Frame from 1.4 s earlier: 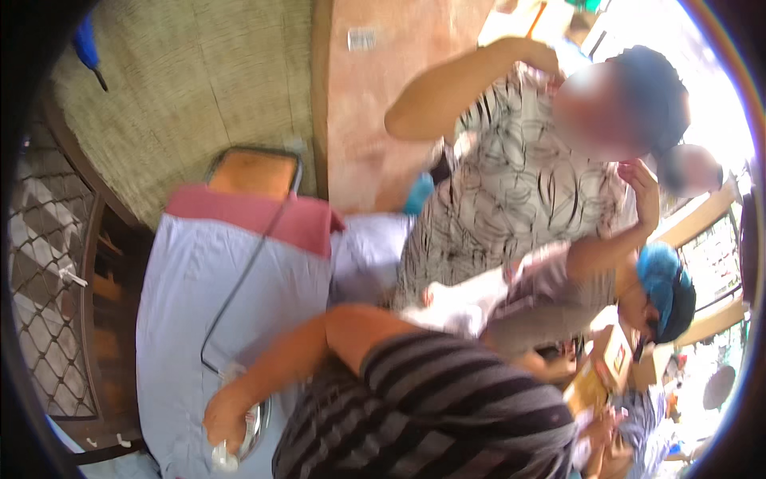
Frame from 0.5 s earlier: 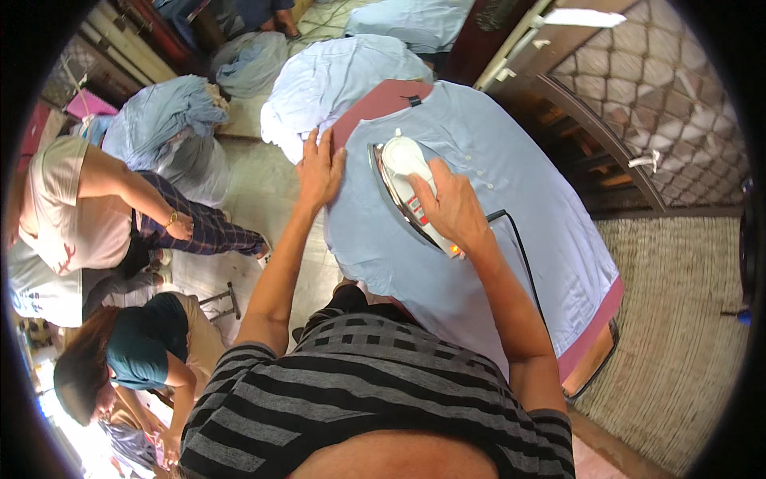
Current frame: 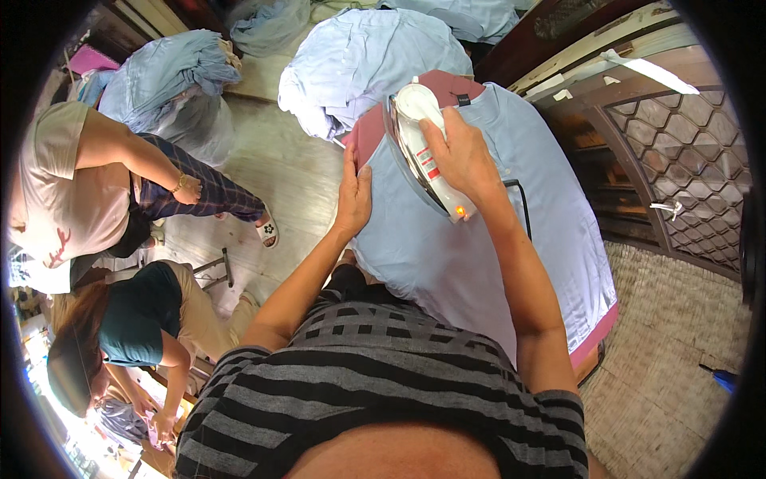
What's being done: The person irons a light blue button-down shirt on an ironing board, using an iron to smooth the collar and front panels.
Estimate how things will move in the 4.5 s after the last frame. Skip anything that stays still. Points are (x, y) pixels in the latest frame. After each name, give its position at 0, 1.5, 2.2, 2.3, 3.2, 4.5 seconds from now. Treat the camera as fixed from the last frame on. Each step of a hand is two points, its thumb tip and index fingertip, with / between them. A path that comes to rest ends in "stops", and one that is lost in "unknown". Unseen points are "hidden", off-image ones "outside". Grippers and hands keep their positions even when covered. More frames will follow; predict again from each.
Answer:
white clothes iron: (429, 153) (578, 207) (557, 156) (550, 148) (560, 158) (583, 213)
light blue buttoned shirt: (491, 222) (473, 234) (471, 230) (474, 228) (490, 225) (508, 239)
left hand: (367, 165)/(355, 142) (499, 93)/(483, 87) (495, 89)/(483, 88) (496, 89)/(484, 87) (494, 119)/(484, 108) (492, 180)/(498, 146)
right hand: (423, 121)/(441, 131) (584, 194)/(589, 199) (557, 145)/(566, 152) (554, 142)/(562, 149) (566, 144)/(569, 151) (589, 198)/(592, 201)

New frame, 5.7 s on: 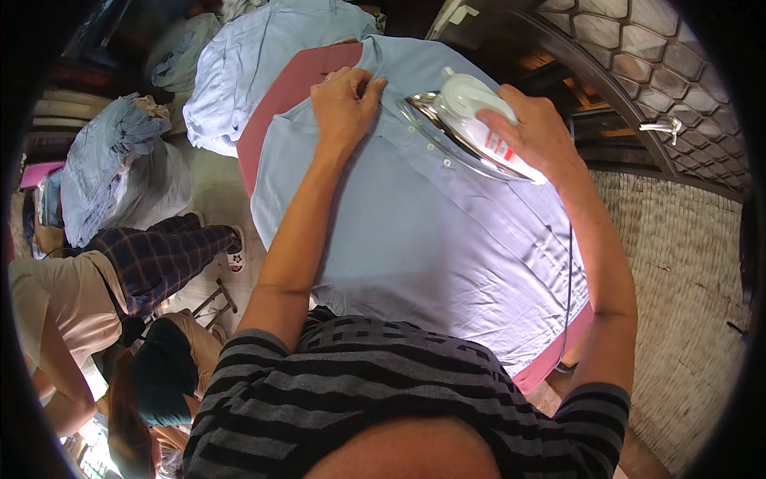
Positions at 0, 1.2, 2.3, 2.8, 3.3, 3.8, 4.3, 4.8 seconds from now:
white clothes iron: (481, 129) (483, 128) (477, 272) (472, 260) (555, 358) (562, 325) (584, 374) (594, 345)
light blue buttoned shirt: (431, 204) (435, 211) (434, 199) (433, 208) (442, 197) (442, 197) (442, 197) (455, 212)
left hand: (384, 83)/(371, 83) (366, 116)/(346, 107) (358, 98)/(350, 95) (358, 98)/(352, 85) (511, 260)/(533, 237) (503, 254)/(526, 223) (559, 280)/(573, 284) (581, 287)/(582, 288)
right hand: (475, 115)/(498, 109) (474, 104)/(488, 100) (489, 244)/(495, 246) (474, 245)/(487, 244) (564, 354)/(567, 350) (568, 317)/(578, 305) (602, 365)/(590, 372) (606, 340)/(601, 341)

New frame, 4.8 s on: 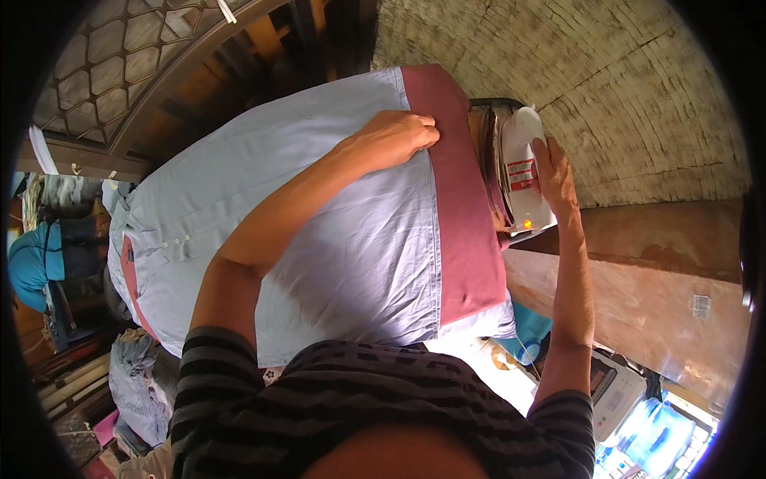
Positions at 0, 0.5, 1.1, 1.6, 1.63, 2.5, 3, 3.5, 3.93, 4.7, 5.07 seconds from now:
light blue buttoned shirt: (293, 222) (281, 222) (273, 221) (291, 227) (291, 227) (270, 256) (246, 242) (245, 240) (282, 229) (308, 230) (292, 238)
left hand: (419, 147)/(420, 146) (418, 129)/(422, 123) (427, 138)/(428, 134) (410, 137)/(419, 134) (411, 138)/(420, 135) (289, 210)/(282, 188) (180, 317)/(176, 321) (137, 266)/(133, 265) (145, 192)/(147, 192) (148, 189)/(151, 178) (140, 208)/(139, 194)
right hand: (534, 146)/(538, 154) (423, 223)/(442, 209) (441, 218)/(449, 208) (433, 231)/(438, 225) (430, 233)/(436, 225) (411, 195)/(406, 172) (146, 198)/(145, 196) (158, 179)/(152, 174) (218, 127)/(224, 122) (212, 130)/(219, 125) (371, 75)/(388, 62)

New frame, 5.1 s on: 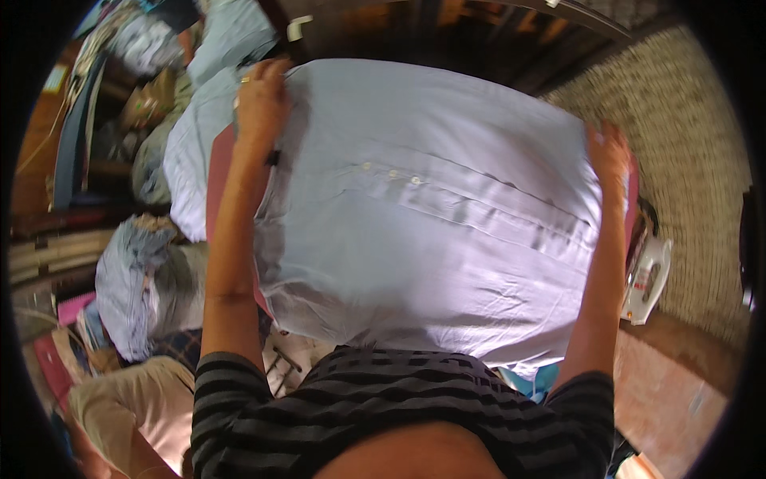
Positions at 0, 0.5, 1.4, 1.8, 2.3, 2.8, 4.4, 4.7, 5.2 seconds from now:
white clothes iron: (644, 278) (644, 278) (644, 278) (644, 278) (646, 276) (653, 285) (656, 209) (659, 294) (639, 273)
light blue buttoned shirt: (431, 210) (443, 196) (444, 193) (450, 199) (450, 199) (449, 196) (474, 212) (474, 212) (498, 215)
left hand: (293, 78)/(302, 61) (257, 206)/(250, 199) (311, 219)/(305, 205) (348, 191)/(347, 173) (406, 219)/(402, 197) (300, 96)/(296, 91) (376, 87)/(366, 69) (582, 192)/(586, 185) (624, 187)/(625, 183)
right hand: (596, 128)/(607, 126) (581, 149)/(586, 134) (323, 153)/(316, 148) (502, 207)/(498, 196) (650, 268)/(671, 262) (674, 262)/(667, 272) (665, 164)/(665, 169) (679, 264)/(674, 280) (663, 258)/(663, 262)

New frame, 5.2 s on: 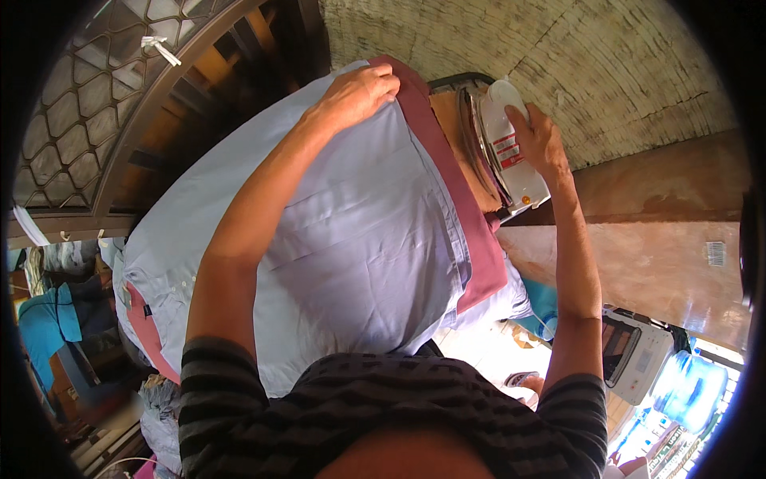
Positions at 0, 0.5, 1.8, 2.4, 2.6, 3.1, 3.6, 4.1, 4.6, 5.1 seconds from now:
white clothes iron: (505, 148) (510, 144) (511, 128) (157, 220) (153, 222) (153, 215) (153, 220) (145, 240) (153, 238) (162, 234)
light blue buttoned shirt: (305, 234) (286, 246) (304, 233) (275, 253) (266, 255) (266, 255) (272, 253) (259, 269) (276, 272) (276, 272)
left hand: (390, 98)/(386, 94) (408, 94)/(406, 89) (147, 244)/(142, 247) (149, 255)/(147, 257) (151, 263)/(146, 262) (149, 265)/(145, 265) (150, 264)/(149, 265) (170, 284)/(164, 282) (184, 277)/(176, 280) (244, 265)/(227, 256)
right hand: (509, 111)/(521, 113) (452, 233)/(472, 221) (518, 95)/(523, 106) (139, 221)/(148, 199) (134, 221)/(144, 200) (133, 220)/(146, 197) (137, 219)/(148, 197) (129, 246)/(136, 224) (135, 243)/(145, 224) (137, 245)/(149, 224)

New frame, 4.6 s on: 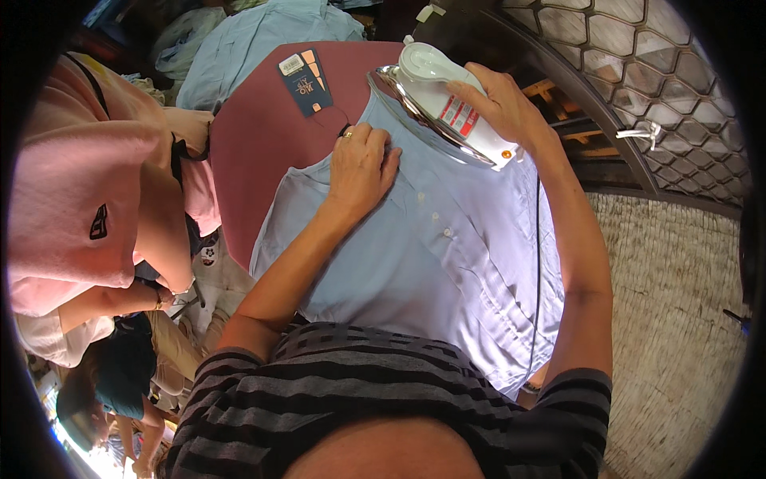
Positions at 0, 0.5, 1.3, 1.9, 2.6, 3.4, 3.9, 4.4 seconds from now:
white clothes iron: (449, 108) (451, 119) (437, 128) (446, 140) (446, 128) (422, 317) (354, 241) (306, 224)
light blue buttoned shirt: (431, 251) (431, 251) (435, 251) (434, 259) (430, 245) (444, 232) (446, 238) (446, 238)
left hand: (395, 153)/(387, 141) (450, 243)/(458, 225) (466, 282)/(474, 277) (297, 175)/(280, 155) (287, 168)/(273, 162) (295, 155)/(285, 146) (283, 195)/(276, 191) (266, 238)/(260, 239)
right hand: (451, 89)/(462, 92) (446, 91)/(458, 95) (430, 98)/(449, 100) (447, 115)/(462, 113) (447, 98)/(464, 101) (426, 315)/(434, 305) (342, 227)/(368, 217) (284, 207)/(318, 197)

